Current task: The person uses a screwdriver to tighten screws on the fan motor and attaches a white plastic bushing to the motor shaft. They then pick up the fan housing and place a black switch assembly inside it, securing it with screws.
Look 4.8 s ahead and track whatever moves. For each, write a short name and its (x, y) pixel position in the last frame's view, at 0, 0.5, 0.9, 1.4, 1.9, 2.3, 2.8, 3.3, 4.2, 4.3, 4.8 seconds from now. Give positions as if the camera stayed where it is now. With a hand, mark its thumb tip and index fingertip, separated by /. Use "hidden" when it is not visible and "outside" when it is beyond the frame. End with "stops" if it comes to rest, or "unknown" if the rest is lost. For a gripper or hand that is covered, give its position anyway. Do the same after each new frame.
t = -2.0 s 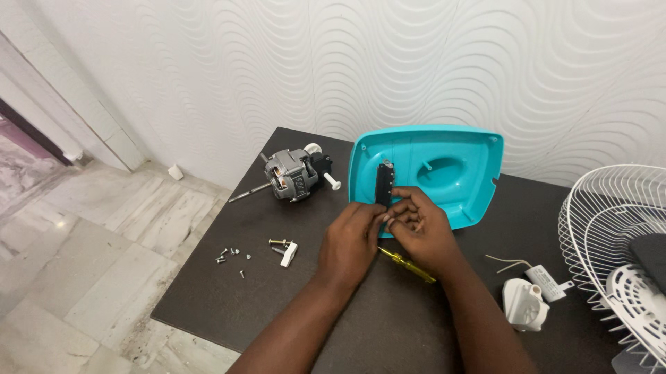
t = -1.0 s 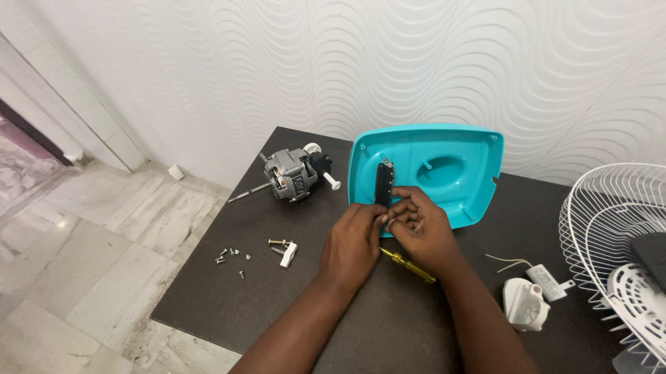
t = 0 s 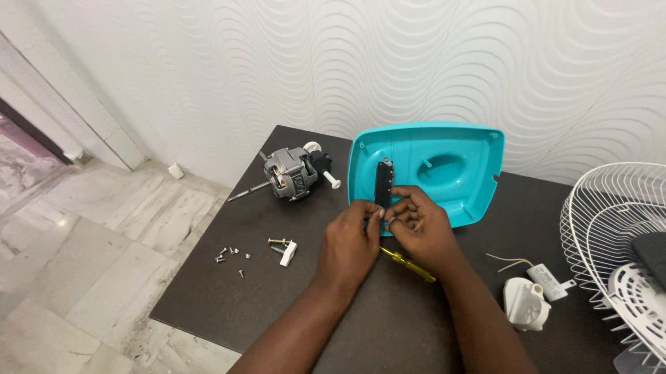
left hand: (380, 214)/(373, 213) (376, 209)/(367, 208) (366, 202)/(339, 180) (383, 200)/(370, 187) (381, 198)/(369, 190) (377, 192)/(370, 188) (378, 192)/(371, 188) (387, 198)/(378, 191) (389, 205)/(380, 193) (388, 204)/(378, 191) (386, 203)/(375, 192)
right hand: (392, 221)/(391, 193) (388, 219)/(391, 193) (380, 218)/(390, 192) (381, 217)/(397, 194) (384, 217)/(392, 205) (382, 218)/(391, 209) (384, 215)/(391, 211) (389, 217)/(395, 211) (396, 215)/(404, 212) (393, 217)/(402, 210) (390, 216)/(399, 209)

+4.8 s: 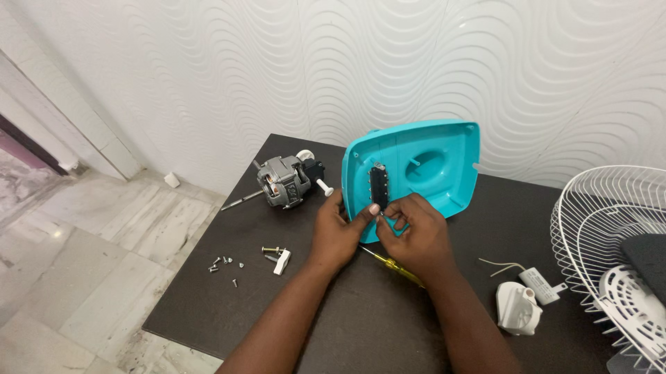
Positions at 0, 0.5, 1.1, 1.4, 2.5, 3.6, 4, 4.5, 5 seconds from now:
right hand: (380, 221)/(389, 214) (380, 219)/(391, 214) (382, 219)/(391, 218) (381, 219)/(390, 216) (380, 218)/(388, 214) (383, 217)/(396, 198) (381, 216)/(392, 201) (374, 223)/(381, 213) (373, 218)/(381, 214)

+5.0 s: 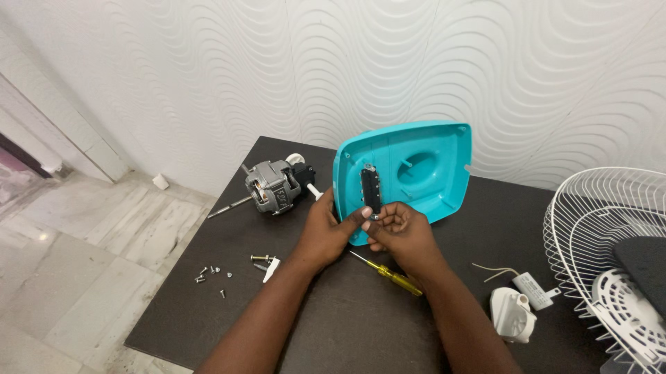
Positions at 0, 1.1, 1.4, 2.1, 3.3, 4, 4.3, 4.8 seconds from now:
right hand: (365, 223)/(373, 219) (371, 223)/(376, 221) (369, 219)/(377, 221) (370, 224)/(377, 215) (372, 223)/(380, 219) (371, 224)/(381, 225) stops

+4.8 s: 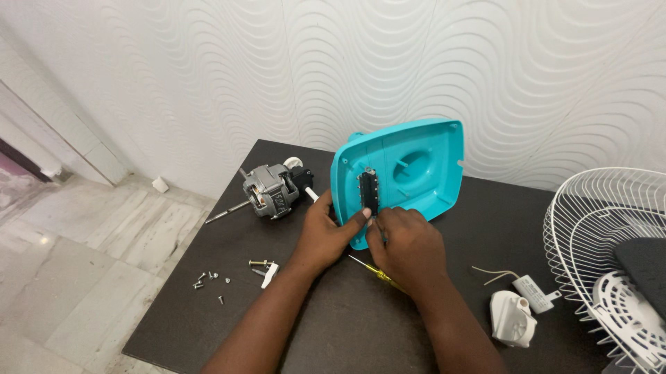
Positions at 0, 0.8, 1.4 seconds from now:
teal plastic fan base housing: (398, 178) (396, 177) (386, 169)
yellow-handled screwdriver: (384, 276) (384, 276) (375, 261)
left hand: (367, 214)/(360, 195) (366, 212)/(361, 195) (359, 203)/(348, 184)
right hand: (370, 225)/(381, 231) (370, 222)/(381, 231) (376, 267)/(379, 260)

